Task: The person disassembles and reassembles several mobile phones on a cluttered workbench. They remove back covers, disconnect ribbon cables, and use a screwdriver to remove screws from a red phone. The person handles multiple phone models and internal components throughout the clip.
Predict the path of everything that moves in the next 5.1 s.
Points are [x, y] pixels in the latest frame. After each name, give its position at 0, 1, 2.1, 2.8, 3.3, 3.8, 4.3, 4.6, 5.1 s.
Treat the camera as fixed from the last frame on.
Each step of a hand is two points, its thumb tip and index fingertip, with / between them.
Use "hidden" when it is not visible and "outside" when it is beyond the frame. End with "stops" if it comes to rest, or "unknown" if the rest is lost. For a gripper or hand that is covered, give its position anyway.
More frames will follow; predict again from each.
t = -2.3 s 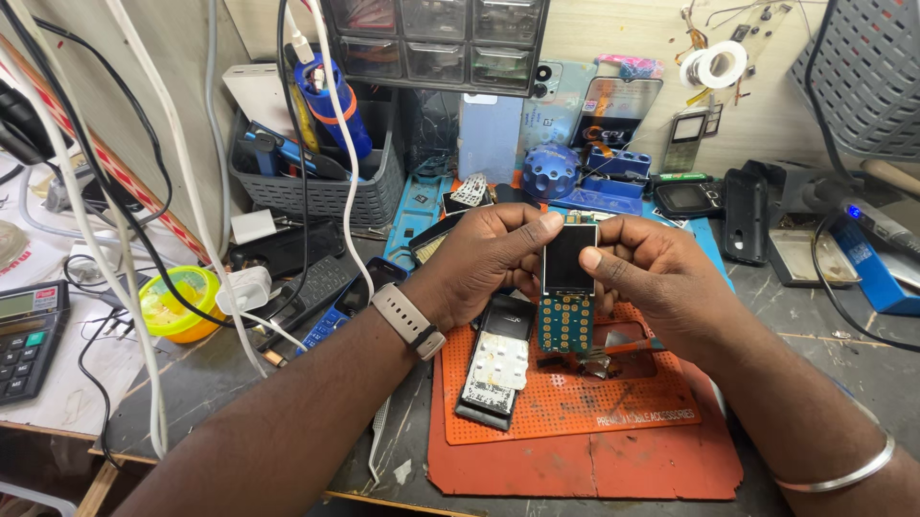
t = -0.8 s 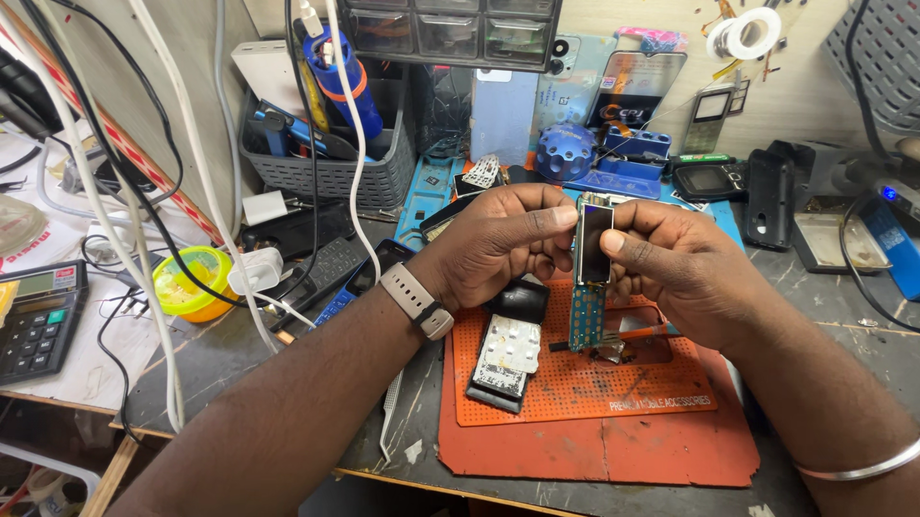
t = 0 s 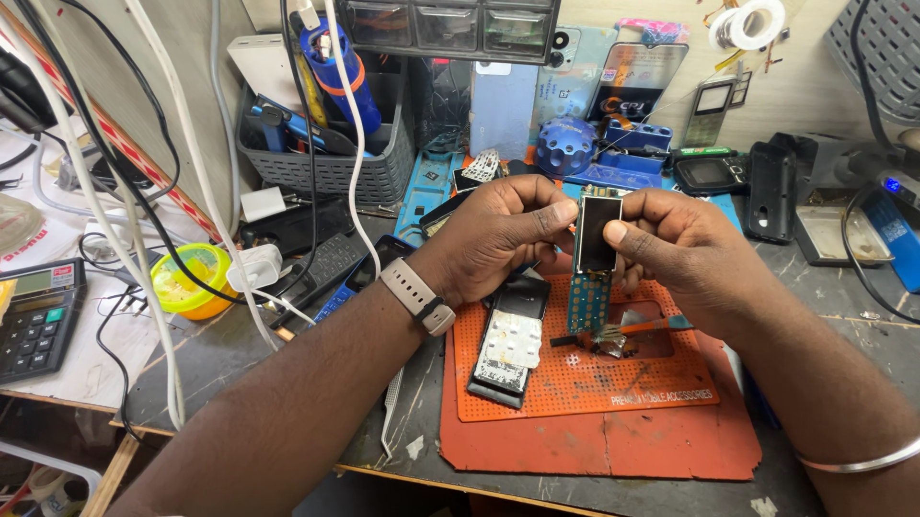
phone circuit board with screen: [594, 267] [592, 270] [595, 269] [597, 258] [612, 229] [584, 227] [573, 235] [555, 214] [554, 193]
left hand: [566, 205]/[570, 213] [566, 210]/[572, 198] [570, 213]/[587, 195] [569, 206]/[568, 222] [585, 214]/[587, 205] [569, 188]/[605, 221] [552, 182]/[594, 209] [543, 167]/[576, 200] [545, 167]/[573, 190]
right hand: [616, 232]/[597, 226] [612, 235]/[595, 236] [613, 236]/[595, 234] [618, 229]/[605, 223] [637, 209]/[633, 196] [610, 228]/[597, 196] [609, 229]/[616, 204] [680, 187]/[705, 164] [662, 269]/[672, 208]

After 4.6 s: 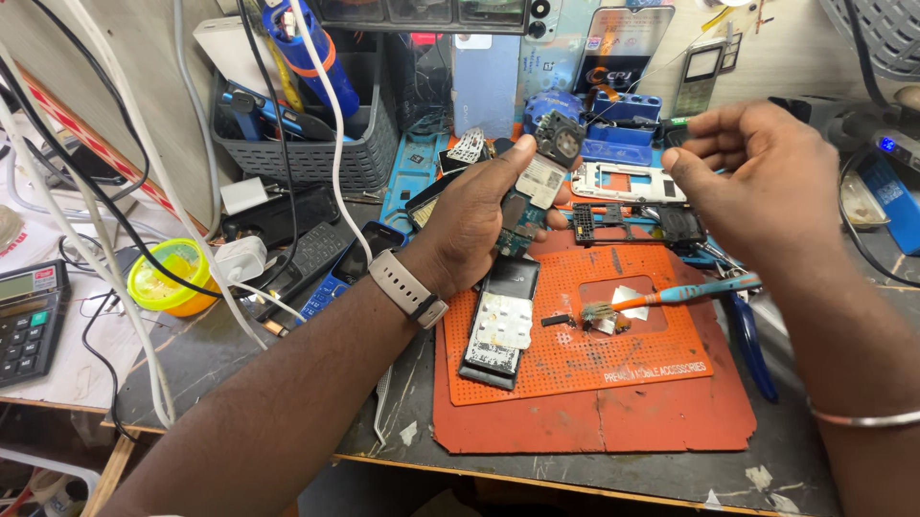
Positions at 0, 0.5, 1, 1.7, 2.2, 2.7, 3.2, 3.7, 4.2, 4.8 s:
phone circuit board with screen: [536, 188] [534, 166] [567, 205] [568, 197] [570, 200] [570, 202] [571, 197] [571, 203] [579, 198] [560, 196]
black phone inner frame: [638, 223] [628, 211] [601, 222] [590, 220] [594, 219] hidden hidden hidden [588, 222] [570, 219]
left hand: [521, 140]/[557, 173] [522, 139]/[554, 162] [583, 234]/[572, 176] [586, 240]/[565, 169] [587, 239]/[567, 171] [590, 242]/[568, 174] [592, 234]/[566, 171] [606, 255]/[575, 169] [569, 197]/[560, 194] [557, 195]/[535, 181]
right hand: [664, 153]/[690, 128] [649, 240]/[658, 176] [585, 241]/[583, 160] [584, 211]/[591, 133] [640, 185]/[600, 147] [627, 204]/[602, 145] [626, 190]/[595, 139] [618, 178]/[597, 149] [629, 169]/[612, 131] [627, 165]/[596, 167]

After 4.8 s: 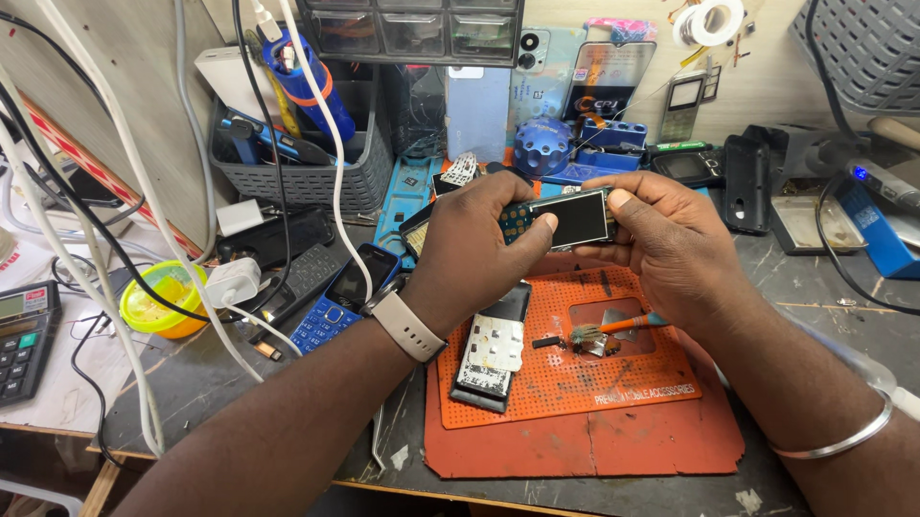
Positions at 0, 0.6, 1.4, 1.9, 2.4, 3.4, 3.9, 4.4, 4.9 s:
phone circuit board with screen: [553, 223] [484, 168] [496, 184] [518, 191] [534, 188] [538, 194] stops
white keypad membrane: [496, 343] [496, 343] [496, 342] [542, 239] [546, 235] [551, 227] stops
left hand: [551, 222]/[529, 208] [476, 171]/[455, 131] [485, 171]/[491, 158] [502, 186]/[487, 163] [520, 196]/[524, 129] [523, 231]/[547, 156] [528, 235]/[550, 159] [537, 231]/[553, 158] [544, 232]/[555, 159]
right hand: [617, 195]/[588, 195] [532, 306]/[533, 262] [504, 359]/[520, 334] [566, 236]/[568, 240] [566, 236]/[577, 242] [578, 232]/[579, 225] [575, 230]/[579, 229] stops

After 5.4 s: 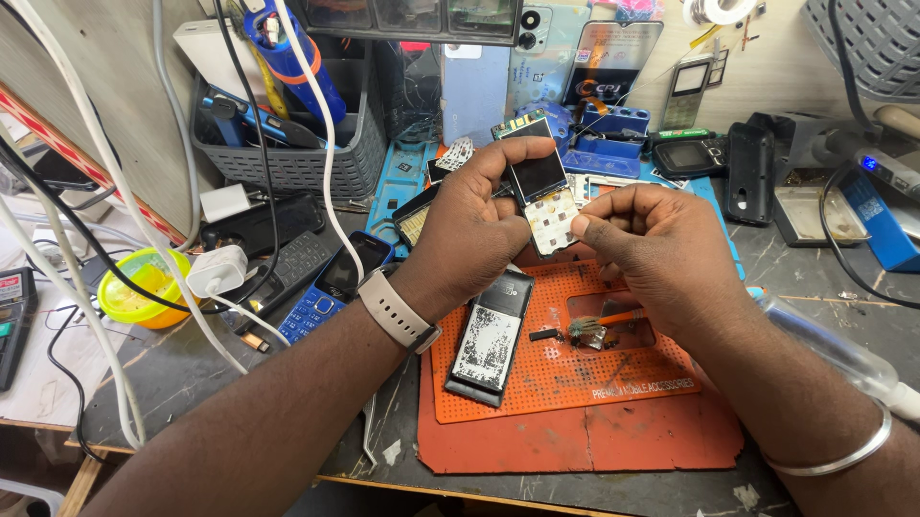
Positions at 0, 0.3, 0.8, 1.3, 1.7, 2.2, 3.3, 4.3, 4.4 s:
phone circuit board with screen: [543, 187] [544, 186] [548, 182] [549, 182] [551, 181] [551, 179] [551, 169] [467, 169] [466, 168]
white keypad membrane: [553, 223] [554, 222] [560, 219] [561, 220] [562, 219] [562, 217] [566, 211] [475, 207] [474, 205]
left hand: [530, 229]/[550, 147] [531, 218]/[549, 148] [533, 213]/[552, 140] [535, 211]/[553, 138] [536, 212]/[555, 137] [536, 225]/[551, 135] [546, 198]/[502, 87] [456, 143]/[440, 105] [456, 143]/[437, 105]
right hand: [577, 226]/[577, 225] [570, 224]/[577, 223] [591, 203]/[573, 221] [588, 204]/[570, 217] [588, 209]/[569, 213] [591, 205]/[572, 219] [586, 199]/[570, 213] [548, 249]/[555, 232] [540, 267]/[546, 249]

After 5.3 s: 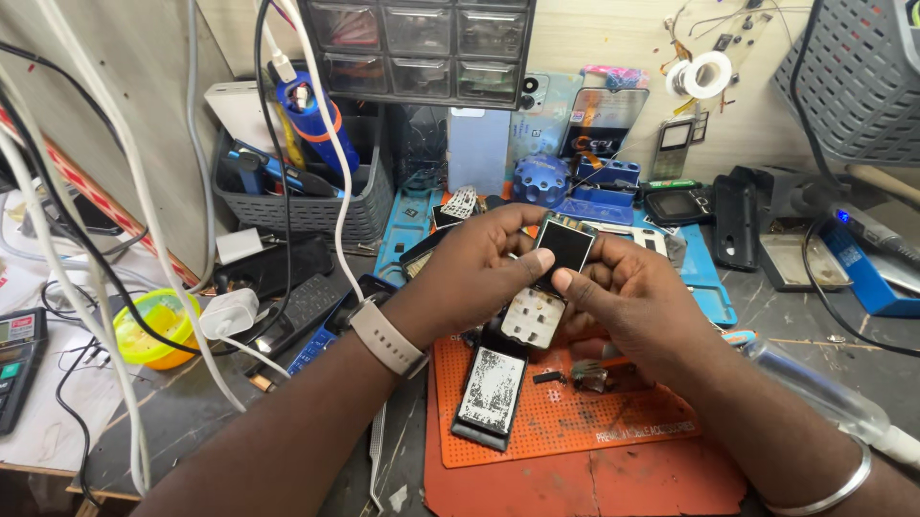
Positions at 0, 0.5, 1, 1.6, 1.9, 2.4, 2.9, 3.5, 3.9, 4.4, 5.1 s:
phone circuit board with screen: [549, 279] [575, 253] [567, 266] [590, 252] hidden hidden hidden hidden [587, 243] hidden hidden
white keypad membrane: [532, 317] [549, 279] [543, 295] hidden hidden hidden hidden hidden hidden hidden hidden
black phone front housing with keypad: [423, 254] [480, 229] [475, 179] [557, 247] [565, 245] [566, 242] [562, 246] [562, 248] [553, 238] [559, 246] [554, 246]
left hand: [551, 258]/[559, 219] [467, 267]/[447, 216] [475, 196]/[470, 156] [572, 269]/[545, 201] [576, 274]/[554, 198] [577, 276]/[554, 201] [576, 275]/[553, 204] [577, 272]/[551, 203] [572, 254]/[545, 192] [576, 274]/[546, 202] [573, 270]/[545, 208]
right hand: [561, 276]/[554, 265] [585, 249]/[577, 240] [576, 256]/[577, 241] [562, 269]/[558, 239] [575, 274]/[565, 240] [574, 276]/[555, 232] [575, 274]/[559, 241] [573, 268]/[559, 243] [576, 266]/[566, 243] [575, 273]/[562, 245] [567, 273]/[563, 236]

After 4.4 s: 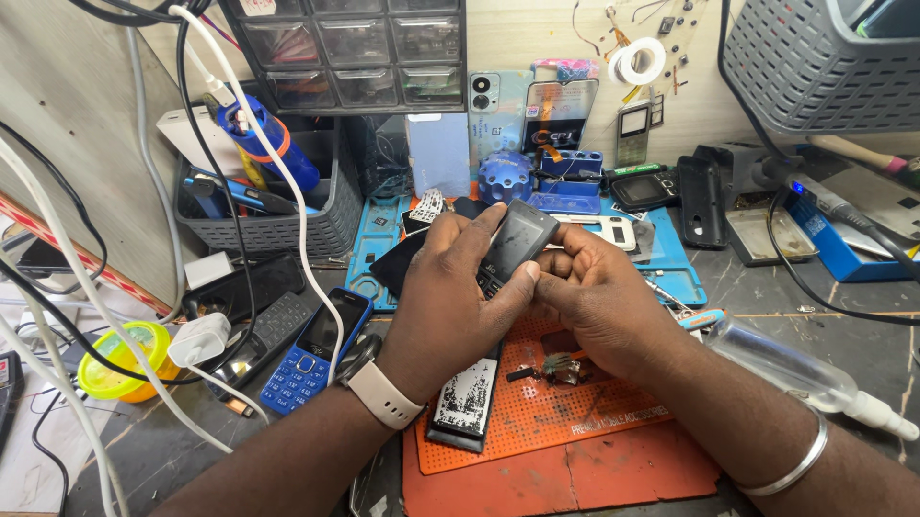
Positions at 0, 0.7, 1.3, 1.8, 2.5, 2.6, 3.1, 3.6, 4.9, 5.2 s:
phone circuit board with screen: hidden hidden hidden hidden hidden hidden [517, 225] [528, 215] [529, 299] [514, 265]
black phone inner frame: hidden hidden hidden hidden hidden hidden [522, 233] [526, 220] [526, 300] [511, 267]
black phone front housing with keypad: [512, 250] [506, 251] [524, 259] [529, 230] [530, 233] [526, 229] [526, 239] [526, 224] [527, 305] [511, 271]
left hand: [531, 276]/[497, 207] [528, 272]/[497, 213] [546, 304]/[519, 216] [491, 236]/[489, 235] [485, 234]/[489, 223] [486, 233]/[478, 206] [517, 285]/[519, 242] [535, 292]/[493, 196] [520, 267]/[528, 259] [501, 246]/[504, 245]
right hand: [534, 274]/[520, 247] [523, 276]/[519, 238] [553, 239]/[531, 240] [567, 222]/[546, 223] [565, 220]/[551, 224] [561, 225]/[557, 222] [547, 238]/[525, 236] [548, 253]/[526, 231] [555, 248]/[541, 247] [541, 246]/[527, 256]

